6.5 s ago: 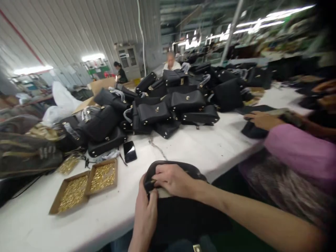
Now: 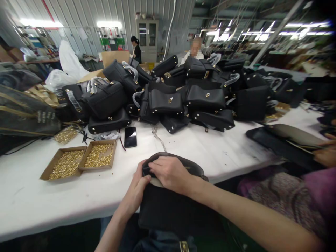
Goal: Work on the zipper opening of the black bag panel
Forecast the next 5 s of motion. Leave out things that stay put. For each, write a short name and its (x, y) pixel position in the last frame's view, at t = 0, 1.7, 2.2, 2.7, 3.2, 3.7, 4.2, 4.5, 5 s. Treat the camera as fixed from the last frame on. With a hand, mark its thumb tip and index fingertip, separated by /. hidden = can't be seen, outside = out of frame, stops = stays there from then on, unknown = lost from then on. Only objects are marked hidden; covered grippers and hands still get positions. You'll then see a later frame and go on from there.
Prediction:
black handbag with beige lining: (174, 200) (176, 190) (180, 195) (174, 198) (170, 196) (175, 197) (178, 203) (178, 218) (176, 217)
left hand: (149, 175)/(150, 160) (153, 175)/(155, 168) (155, 165)/(157, 165) (151, 168)/(154, 169) (143, 168)/(147, 170) (141, 171)/(146, 176) (145, 178)/(150, 179) (145, 192)/(148, 196) (141, 194)/(139, 172)
right hand: (151, 172)/(150, 171) (150, 173)/(147, 177) (147, 141)/(141, 143) (110, 152)/(109, 153) (107, 157)/(109, 156) (99, 138)/(98, 138) (169, 172)/(160, 173) (153, 185)/(148, 186) (150, 191)/(148, 185)

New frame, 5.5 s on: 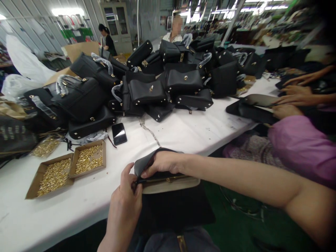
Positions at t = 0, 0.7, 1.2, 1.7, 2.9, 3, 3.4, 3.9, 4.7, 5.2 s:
black handbag with beige lining: (171, 192) (172, 193) (170, 195) (170, 196) (164, 201) (163, 200) (163, 200) (162, 195) (161, 182) (162, 175)
left hand: (137, 184)/(133, 165) (137, 186)/(136, 173) (138, 188)/(136, 175) (138, 189)/(137, 175) (140, 194)/(136, 178) (137, 192)/(137, 180) (134, 189)/(137, 179) (134, 184)/(137, 177) (134, 167)/(137, 164) (135, 159)/(140, 157)
right hand: (142, 181)/(141, 173) (144, 188)/(143, 176) (144, 189)/(141, 181) (143, 190)/(138, 182) (137, 191)/(140, 184) (138, 188)/(139, 181) (136, 186)/(139, 181) (135, 181)/(136, 176) (142, 171)/(132, 166) (141, 158)/(142, 158)

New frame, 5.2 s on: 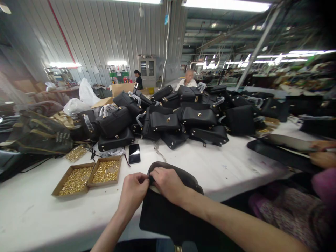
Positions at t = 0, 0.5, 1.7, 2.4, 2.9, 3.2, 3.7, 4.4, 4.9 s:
black handbag with beige lining: (171, 204) (172, 204) (171, 202) (169, 203) (168, 201) (171, 204) (172, 202) (175, 200) (177, 199)
left hand: (148, 180)/(153, 179) (146, 182)/(151, 183) (146, 180)/(149, 180) (146, 178)/(149, 178) (148, 181)/(149, 180) (151, 182)/(155, 170) (158, 178)/(162, 174) (158, 174)/(163, 172) (158, 174)/(163, 172)
right hand: (153, 180)/(154, 181) (152, 182)/(154, 182) (159, 178)/(158, 182) (162, 181)/(155, 177) (162, 179)/(157, 178) (162, 179)/(156, 175) (163, 177)/(158, 173) (165, 174)/(165, 173) (165, 176)/(165, 176)

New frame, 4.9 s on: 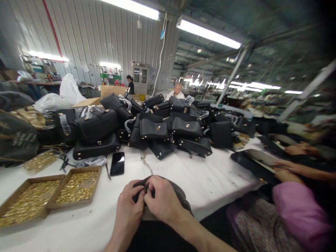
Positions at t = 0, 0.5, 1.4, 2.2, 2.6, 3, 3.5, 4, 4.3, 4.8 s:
black handbag with beige lining: (160, 223) (153, 226) (160, 241) (168, 235) (168, 232) (169, 229) (168, 228) (166, 231) (167, 235) (169, 235)
left hand: (141, 190)/(147, 187) (139, 191)/(146, 186) (131, 220)/(130, 212) (142, 206)/(145, 204) (145, 203)/(146, 205) (146, 200)/(149, 202) (145, 200)/(148, 200) (144, 203)/(147, 201) (145, 203)/(145, 201) (146, 203)/(145, 199)
right hand: (149, 192)/(149, 192) (145, 190)/(141, 190) (147, 198)/(145, 198) (150, 201)/(146, 200) (151, 202)/(148, 199) (151, 199)/(150, 197) (152, 197)/(151, 196) (152, 201)/(151, 199) stops

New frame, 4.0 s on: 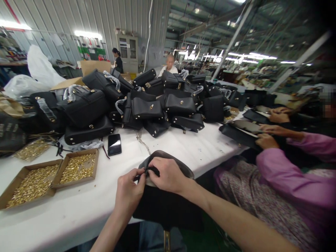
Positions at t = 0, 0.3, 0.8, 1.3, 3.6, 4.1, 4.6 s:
black handbag with beige lining: (165, 191) (166, 194) (168, 194) (168, 193) hidden hidden (170, 186)

